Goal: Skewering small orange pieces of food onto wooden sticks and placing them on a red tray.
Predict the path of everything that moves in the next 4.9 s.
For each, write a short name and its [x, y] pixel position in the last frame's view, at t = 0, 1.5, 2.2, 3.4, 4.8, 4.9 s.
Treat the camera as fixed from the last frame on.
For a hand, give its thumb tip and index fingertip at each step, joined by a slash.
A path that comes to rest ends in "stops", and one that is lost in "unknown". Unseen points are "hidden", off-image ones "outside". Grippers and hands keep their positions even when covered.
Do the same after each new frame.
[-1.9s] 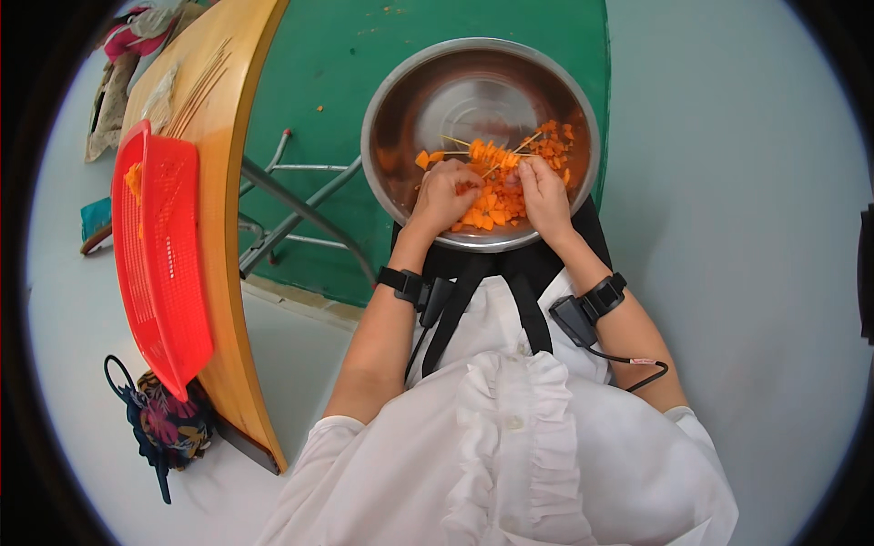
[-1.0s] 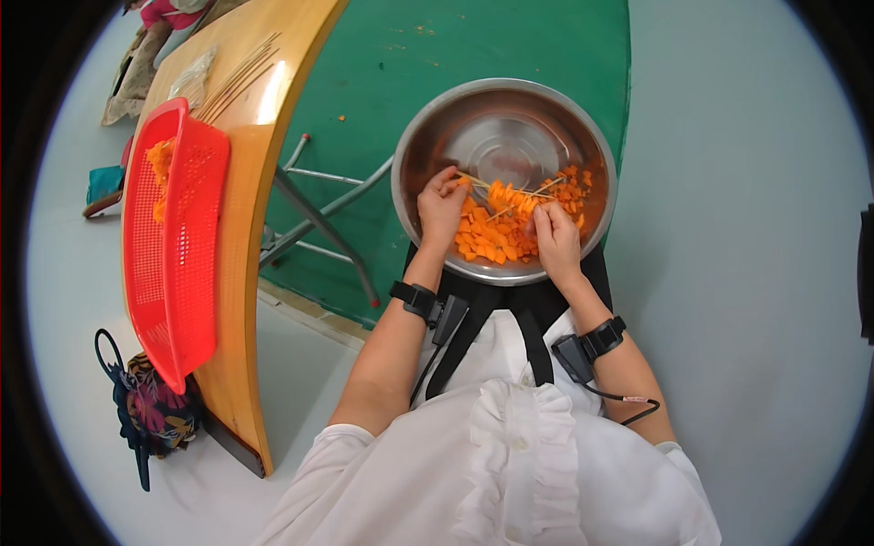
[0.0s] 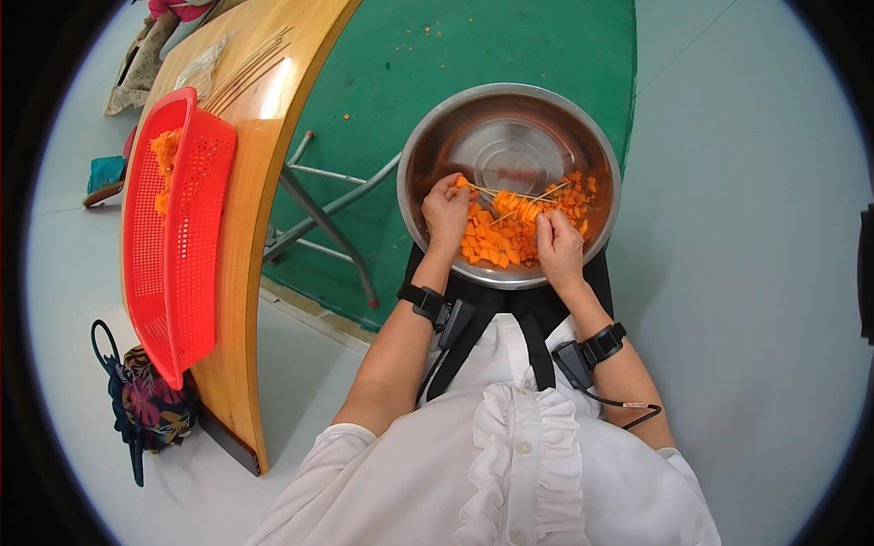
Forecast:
wooden skewer with orange pieces: [516, 206] [510, 207] [537, 183] [525, 192] [516, 205] [516, 205]
small orange food piece: [462, 183] [482, 192] hidden hidden hidden hidden
left hand: [466, 186]/[461, 175] [478, 199]/[479, 182] [473, 196]/[477, 184] [508, 241]/[516, 236] [466, 187]/[462, 175] [466, 188]/[462, 176]

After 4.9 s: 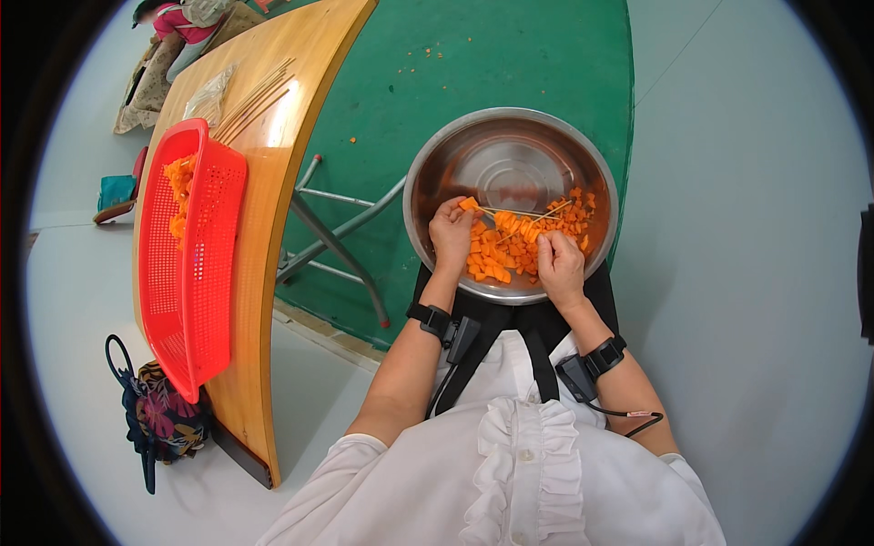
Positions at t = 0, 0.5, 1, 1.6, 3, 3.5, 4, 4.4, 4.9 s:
wooden skewer with orange pieces: [518, 224] [514, 228] [508, 227] [531, 206] [513, 225] [510, 227] [507, 230] [513, 226] [525, 207]
small orange food piece: hidden hidden hidden hidden [463, 202] [464, 204] [472, 212] [488, 213] hidden
left hand: [470, 209]/[465, 198] [473, 212]/[471, 200] [479, 221]/[479, 205] [468, 211]/[471, 198] [463, 207]/[461, 197] [464, 207]/[465, 199] [471, 215]/[472, 205] [477, 221]/[484, 206] [496, 231]/[497, 217]

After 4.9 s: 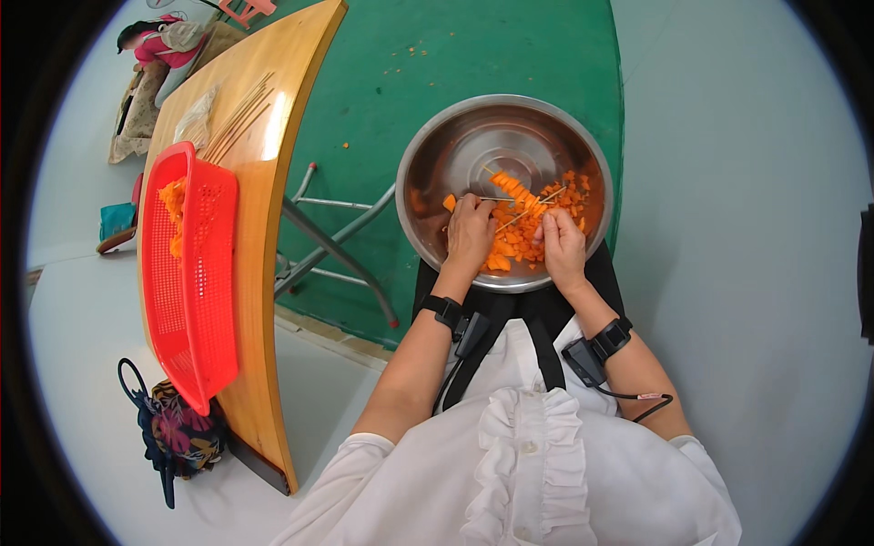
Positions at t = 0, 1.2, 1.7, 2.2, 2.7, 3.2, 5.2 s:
wooden skewer with orange pieces: [519, 194] [509, 211] [509, 211] [508, 211] [511, 206] [521, 193] [508, 212]
small orange food piece: hidden [464, 193] [467, 192] [482, 200] [484, 193] hidden hidden
left hand: [493, 221]/[493, 207] [464, 196]/[463, 190] [466, 199]/[464, 189] [473, 206]/[474, 193] [468, 211]/[474, 188] [500, 223]/[499, 214] [460, 199]/[457, 190]

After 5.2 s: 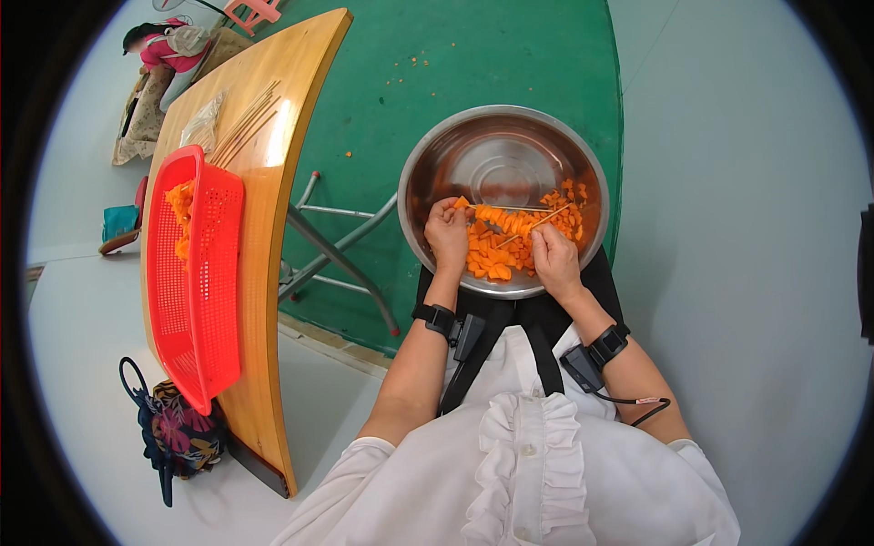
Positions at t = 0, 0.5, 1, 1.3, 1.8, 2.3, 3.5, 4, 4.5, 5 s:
small orange food piece: [462, 203] [466, 206] [481, 208] hidden hidden hidden hidden hidden hidden hidden
left hand: [460, 208]/[457, 200] [465, 211]/[466, 203] [471, 222]/[479, 200] [453, 213]/[449, 192] [458, 220]/[458, 214] [464, 230]/[465, 228] [459, 207]/[458, 198] stops

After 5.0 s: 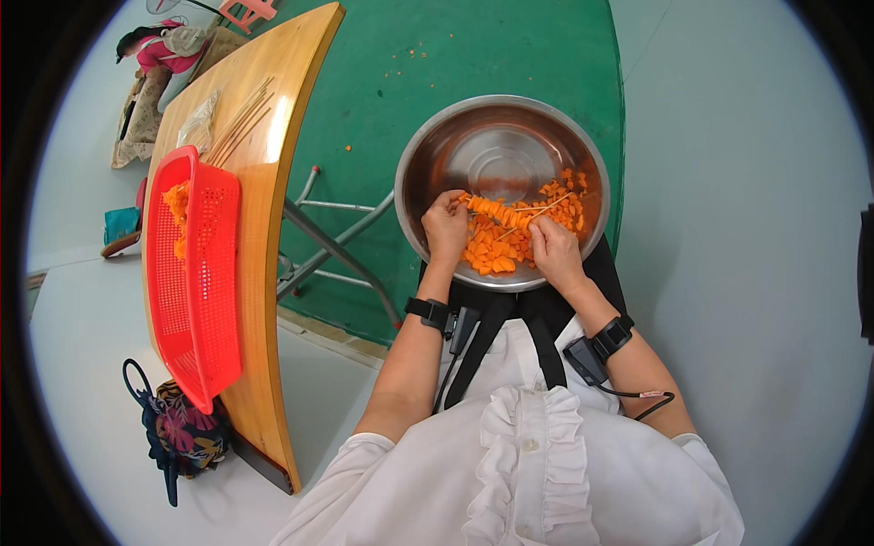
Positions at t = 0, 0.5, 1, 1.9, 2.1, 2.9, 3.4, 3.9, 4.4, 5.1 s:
wooden skewer with orange pieces: [500, 212] [501, 211] [516, 194] [501, 209] [500, 209] [501, 210] [515, 192] [520, 184] [532, 173] [521, 186]
small orange food piece: hidden hidden hidden [455, 193] [457, 195] [474, 199] hidden hidden hidden hidden
left hand: [459, 203]/[461, 193] [462, 209]/[470, 193] [470, 212]/[471, 200] [454, 197]/[453, 187] [457, 199]/[457, 189] [466, 206]/[472, 191] [479, 210]/[481, 201] [493, 232]/[493, 223] [482, 214]/[483, 209] [466, 201]/[467, 192]
right hand: [532, 227]/[538, 234] [532, 227]/[536, 233] [548, 214]/[544, 221] [536, 224]/[538, 231] [535, 224]/[538, 231] [534, 227]/[537, 231] [551, 213]/[544, 222] [557, 209]/[548, 218] [570, 201]/[557, 210] [562, 205]/[551, 217]

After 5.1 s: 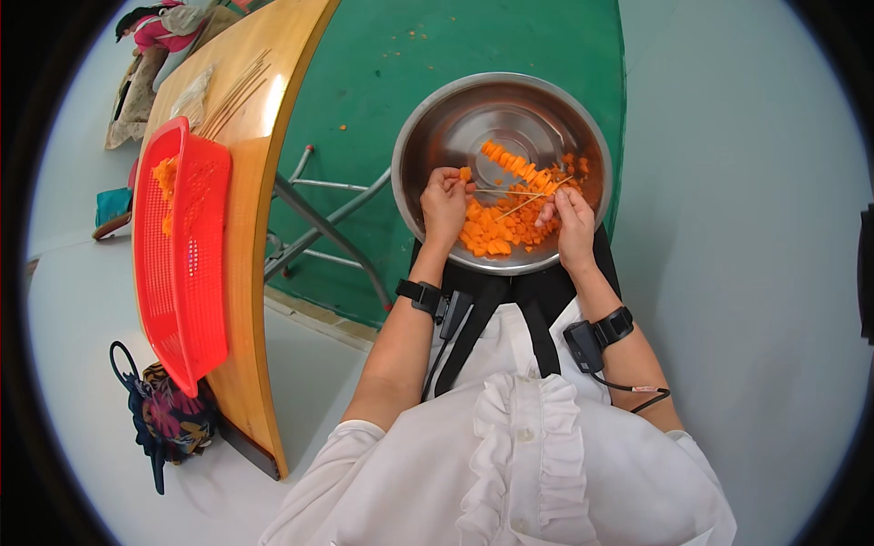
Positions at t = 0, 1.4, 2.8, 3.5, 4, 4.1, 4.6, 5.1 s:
wooden skewer with orange pieces: [519, 168] [502, 187] [541, 151] [545, 153] [553, 150] [549, 149] stops
small orange food piece: [464, 173] [461, 170] [513, 123] [519, 122] [524, 118] [525, 117] [521, 117] [518, 121]
left hand: [461, 181]/[463, 173] [459, 177]/[459, 166] [490, 190]/[494, 180] [555, 218]/[549, 206] [524, 209]/[528, 203] [523, 208]/[529, 203] [543, 204]/[544, 199] [550, 207]/[544, 202]
right hand: [561, 190]/[548, 201] [541, 201]/[537, 213] [579, 184]/[567, 194] stops

